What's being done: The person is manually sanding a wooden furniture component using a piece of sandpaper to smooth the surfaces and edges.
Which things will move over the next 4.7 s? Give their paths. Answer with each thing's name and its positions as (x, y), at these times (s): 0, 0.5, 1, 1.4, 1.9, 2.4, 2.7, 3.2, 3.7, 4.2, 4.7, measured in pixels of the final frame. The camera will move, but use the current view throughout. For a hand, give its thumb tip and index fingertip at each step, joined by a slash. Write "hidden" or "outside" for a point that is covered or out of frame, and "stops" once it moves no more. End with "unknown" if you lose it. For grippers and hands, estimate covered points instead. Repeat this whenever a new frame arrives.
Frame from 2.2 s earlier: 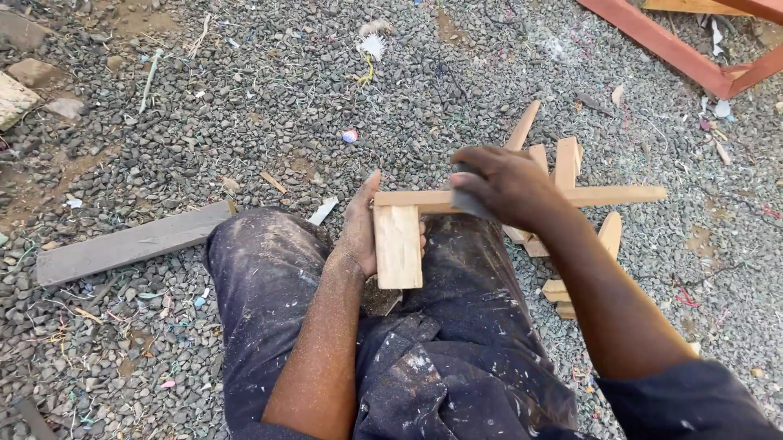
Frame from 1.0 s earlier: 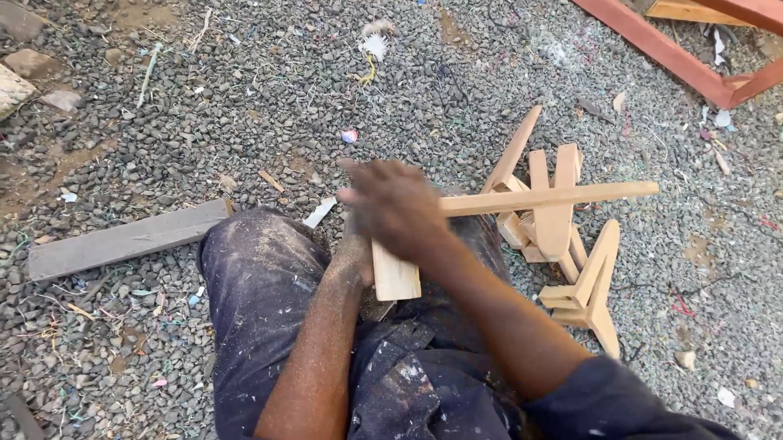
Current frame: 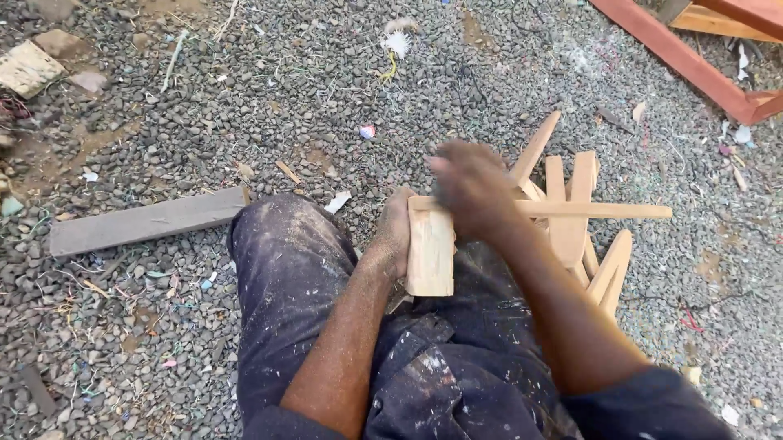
V-shaped wooden furniture leg with block: (440, 215) (458, 201) (458, 209) (451, 209) (426, 229) (474, 206) (462, 202) (450, 199) (420, 207) (430, 224) (483, 200)
dark gray folded sandpaper: (443, 193) (503, 182) (492, 194) (478, 188) (415, 178) (379, 180) (488, 171) (475, 174) (428, 175) (394, 193) (382, 184)
left hand: (397, 188)/(426, 204) (398, 187)/(425, 203) (389, 190)/(419, 209) (397, 193)/(422, 213) (407, 192)/(429, 214) (402, 194)/(425, 210) (393, 197)/(417, 211) (357, 218)/(379, 228) (352, 225)/(375, 233) (379, 203)/(404, 212) (395, 192)/(420, 201)
right hand: (438, 166)/(439, 166) (490, 169)/(504, 166) (484, 192)/(491, 189) (461, 189)/(474, 183) (393, 181)/(431, 170) (360, 174)/(398, 168) (462, 164)/(496, 174) (460, 164)/(490, 170) (413, 162)/(439, 167) (383, 177)/(406, 183) (379, 180)/(403, 165)

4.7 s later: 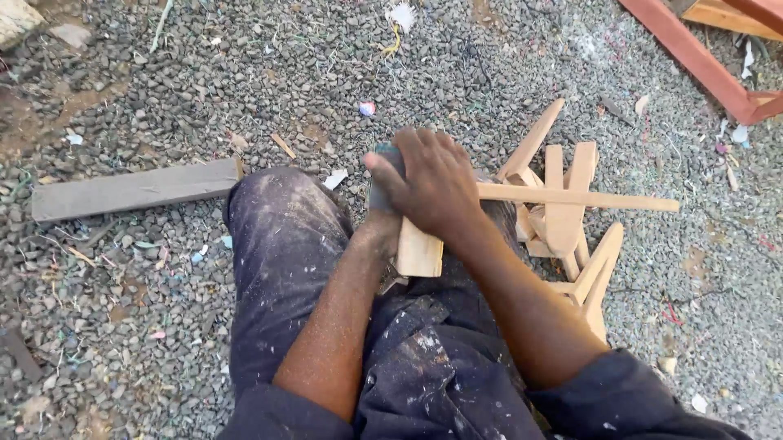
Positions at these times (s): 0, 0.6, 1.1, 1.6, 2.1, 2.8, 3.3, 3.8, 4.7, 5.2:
V-shaped wooden furniture leg with block: (487, 192) (427, 195) (432, 185) (412, 192) (426, 197) (447, 205) (444, 200) (434, 211) (502, 202) (505, 206)
dark gray folded sandpaper: (385, 171) (457, 164) (454, 173) (428, 178) (436, 174) (469, 208) (468, 201) (456, 203) (424, 188) (430, 194)
left hand: (398, 180)/(423, 191) (399, 180)/(422, 192) (396, 175)/(421, 188) (389, 175)/(413, 189) (402, 175)/(419, 194) (405, 204)/(410, 210) (382, 176)/(396, 196) (395, 187)/(404, 203) (400, 186)/(407, 195) (398, 184)/(403, 192)
right hand: (383, 168)/(408, 153) (454, 146)/(476, 137) (455, 155)/(469, 146) (426, 149)/(443, 147) (443, 154)/(455, 162) (459, 191)/(471, 188) (460, 182)/(476, 184) (446, 196)/(467, 192) (427, 173)/(445, 172) (439, 186)/(445, 175)

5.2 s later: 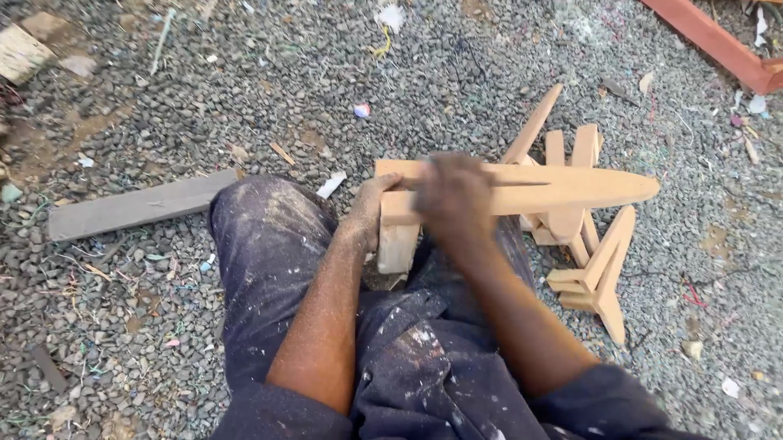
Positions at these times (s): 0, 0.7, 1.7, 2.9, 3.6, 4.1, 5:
V-shaped wooden furniture leg with block: (504, 196) (492, 197) (468, 182) (449, 175) (448, 175) (419, 211) (481, 163)
dark gray folded sandpaper: (426, 188) (400, 204) (526, 164) (496, 166) (507, 152) (433, 179) (403, 191)
left hand: (394, 181)/(401, 188) (398, 172)/(405, 194) (393, 161)/(426, 188) (386, 180)/(409, 186) (385, 185)/(408, 189) (393, 184)/(419, 182) (388, 179)/(406, 187)
right hand: (434, 180)/(440, 168) (402, 191)/(417, 182) (503, 160)/(535, 156) (473, 183)/(496, 155) (473, 178)/(504, 147) (423, 199)/(442, 167) (396, 213)/(413, 175)

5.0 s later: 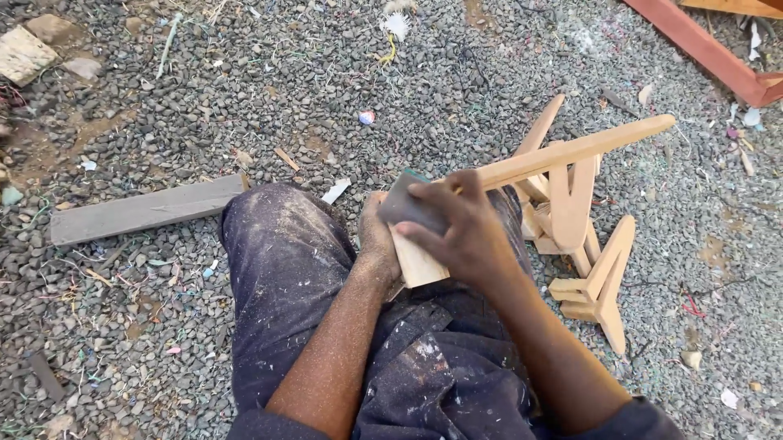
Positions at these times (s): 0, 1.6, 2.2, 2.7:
V-shaped wooden furniture leg with block: (487, 176) (482, 185) (423, 209) (461, 190)
dark gray folded sandpaper: (411, 204) (389, 212) (457, 182) (508, 176)
left hand: (394, 190)/(412, 199) (406, 239)/(405, 199) (393, 190)/(409, 193) (392, 174)/(431, 189)
right hand: (404, 226)/(421, 188) (390, 238)/(396, 196) (436, 206)/(459, 170) (479, 190)/(511, 170)

